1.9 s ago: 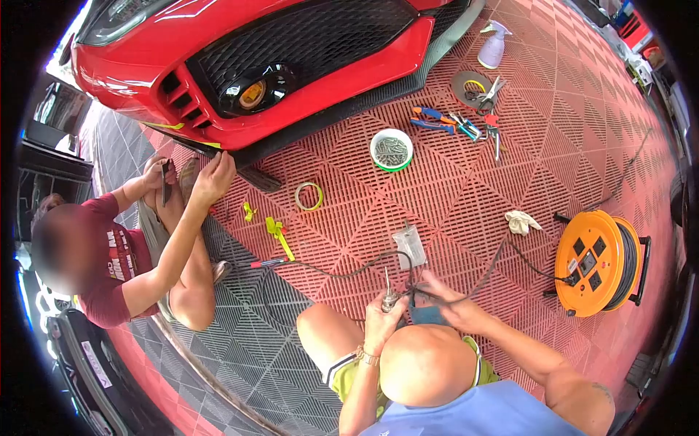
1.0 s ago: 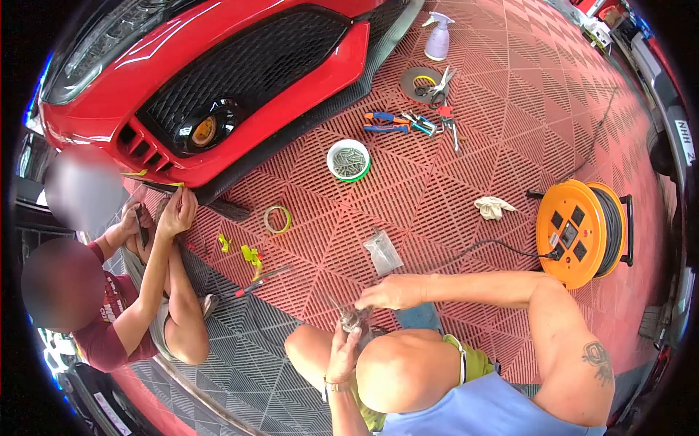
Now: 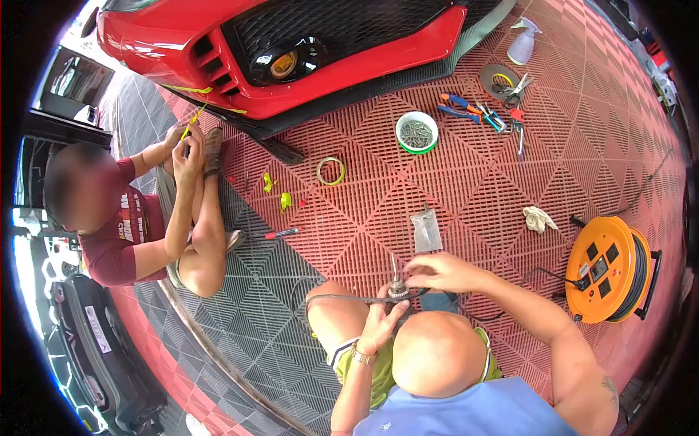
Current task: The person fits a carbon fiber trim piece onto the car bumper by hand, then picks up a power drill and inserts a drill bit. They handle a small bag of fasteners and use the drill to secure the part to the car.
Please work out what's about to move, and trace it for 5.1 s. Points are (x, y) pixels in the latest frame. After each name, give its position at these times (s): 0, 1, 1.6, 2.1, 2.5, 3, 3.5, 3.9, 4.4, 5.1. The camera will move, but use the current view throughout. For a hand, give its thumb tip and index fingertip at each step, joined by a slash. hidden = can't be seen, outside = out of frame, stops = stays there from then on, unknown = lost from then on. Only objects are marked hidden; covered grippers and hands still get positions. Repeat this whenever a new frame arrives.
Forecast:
gray corded power drill: (400, 310) (394, 319) (401, 321) (401, 304) (383, 279) (379, 278) (375, 259) stops
small clear plastic bag: (426, 231) (426, 231) (426, 231) (426, 231) (430, 237) (429, 238) (433, 238) (430, 241) (428, 246) (428, 234)
left hand: (409, 302)/(401, 285) (363, 326)/(363, 309) (392, 315)/(379, 293) (414, 294)/(399, 280) (378, 235)/(374, 237) (375, 243)/(360, 232) (428, 233)/(423, 228) (421, 229)/(419, 227) (420, 233)/(410, 215) (410, 213)/(415, 212)
right hand: (411, 281)/(412, 275) (377, 289)/(404, 280) (386, 293)/(411, 283) (436, 203)/(431, 196) (443, 244)/(439, 235) (442, 230)/(440, 226) (440, 234)/(438, 229) (435, 231)/(433, 221) (430, 231)/(428, 219) (432, 204)/(431, 194)

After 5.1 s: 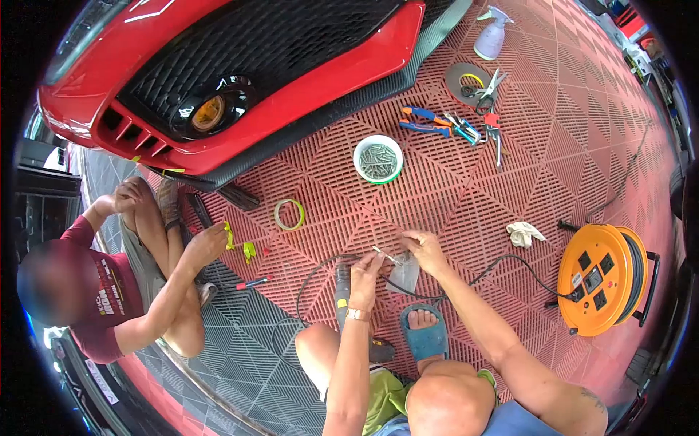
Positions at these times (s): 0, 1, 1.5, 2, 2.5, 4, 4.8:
gray corded power drill: (348, 307) (353, 319) (345, 356) (352, 398) (358, 402) (350, 416) (355, 395)
silver drill bit: (386, 255) (386, 238) (374, 271) (326, 347) (331, 346) (334, 346) hidden
left hand: (380, 256)/(385, 253) (335, 271)/(323, 264) (346, 322)/(335, 307) (358, 388)/(351, 370) (358, 379)/(348, 362) (340, 370)/(349, 355) (330, 372)/(334, 358)
right hand: (404, 241)/(401, 229) (390, 231)/(386, 237) (380, 264)/(372, 268) (327, 345)/(323, 347) (333, 352)/(332, 355) (329, 348)/(335, 352) (321, 353)/(320, 356)

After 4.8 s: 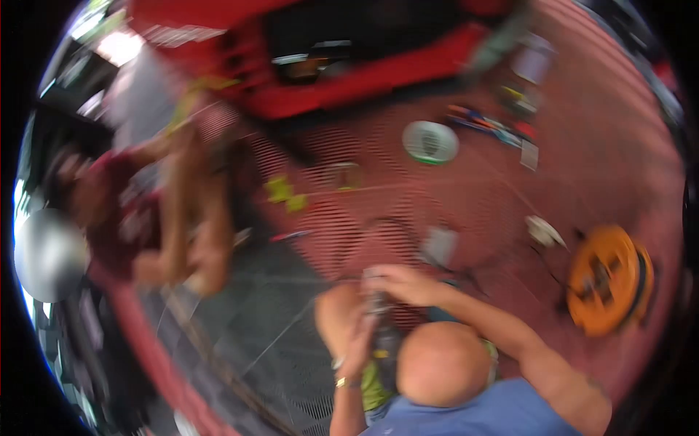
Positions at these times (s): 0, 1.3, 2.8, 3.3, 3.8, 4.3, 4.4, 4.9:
gray corded power drill: (384, 343) (393, 327) (395, 339) (394, 350) (386, 306) (387, 305) (390, 306) (409, 302)
silver drill bit: hidden (387, 279) (381, 286) (382, 285) (376, 273) (358, 278) (365, 281) (396, 280)
metal chuck key: hidden hidden hidden (448, 284) (435, 284) (412, 283) (410, 290) (424, 284)
left hand: (364, 317)/(370, 306) (392, 316)/(396, 306) (407, 320)/(397, 306) (407, 325)/(398, 309) (401, 291)/(391, 280) (393, 293)/(380, 279) (397, 297)/(386, 281) (420, 292)/(410, 278)
right hand: (371, 283)/(366, 290) (407, 278)/(395, 273) (471, 260)/(471, 257) (459, 288)/(461, 281) (480, 261)/(480, 253) (427, 286)/(423, 278) (423, 293)/(421, 286) (435, 281)/(429, 278)

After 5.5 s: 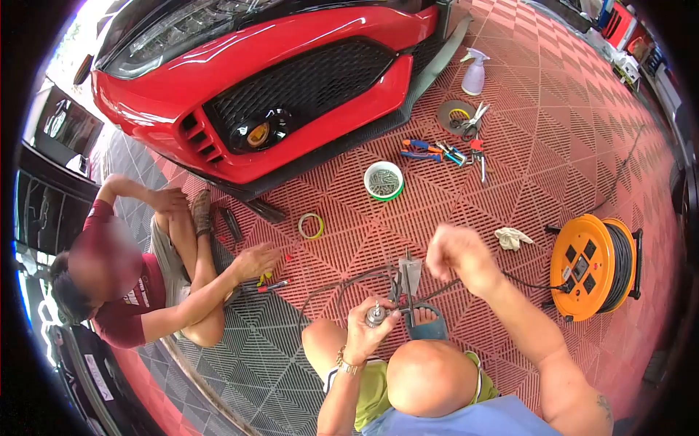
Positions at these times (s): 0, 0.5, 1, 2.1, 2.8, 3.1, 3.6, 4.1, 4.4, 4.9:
gray corded power drill: (382, 323) (387, 330) (403, 339) (400, 322) (332, 330) (315, 314) (287, 314) (287, 327) (270, 334) (259, 360)
silver drill bit: (377, 308) (361, 308) (379, 282) hidden (279, 268) (275, 252) (259, 252) (254, 266) (236, 266) (251, 289)
left hand: (399, 312)/(393, 307) (390, 316)/(385, 311) (403, 297)/(400, 298) (407, 303)/(399, 300) (288, 271)/(304, 279) (308, 350)/(294, 337) (341, 412)/(324, 387) (277, 365)/(262, 352) (277, 344)/(266, 324) (261, 379)/(256, 351)
right hand: (448, 232)/(440, 263) (420, 315)/(420, 285) (403, 291)/(412, 299) (408, 296)/(412, 303) (334, 344)/(320, 319) (302, 304)/(302, 304) (270, 302)/(273, 304) (276, 316)/(277, 317) (271, 320)/(273, 315) (343, 319)/(342, 317)

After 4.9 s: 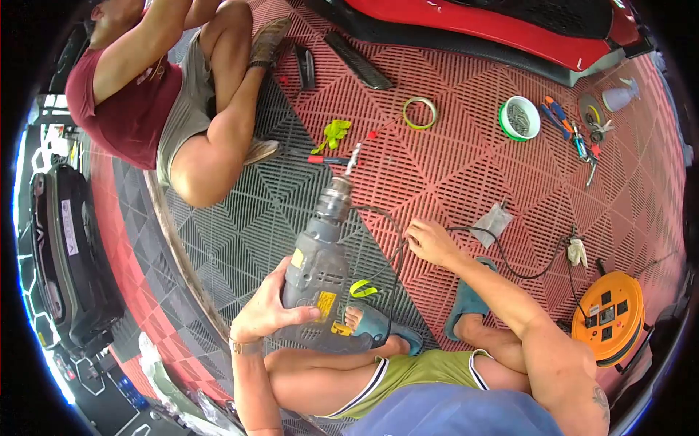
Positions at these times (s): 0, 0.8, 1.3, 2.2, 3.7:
gray corded power drill: (320, 278) (314, 325) (365, 278) (539, 239) (525, 232)
silver drill bit: (353, 159) (344, 217) (363, 179) (481, 177) (460, 194)
yellow masking tape scrap: (363, 289) (353, 167) (355, 135) stops
long black carbon fiber trim piece: (358, 61) (358, 61) (358, 61) (372, 84) (418, 224)
left hand: (321, 316)/(313, 258) (320, 365)/(304, 312) (377, 304)/(354, 280) (376, 93)/(390, 71) (424, 227)/(420, 220)
right hand: (411, 240)/(410, 237) (348, 156)/(339, 152) (394, 154)/(389, 143) (555, 282)/(549, 259) (544, 276)/(544, 248)

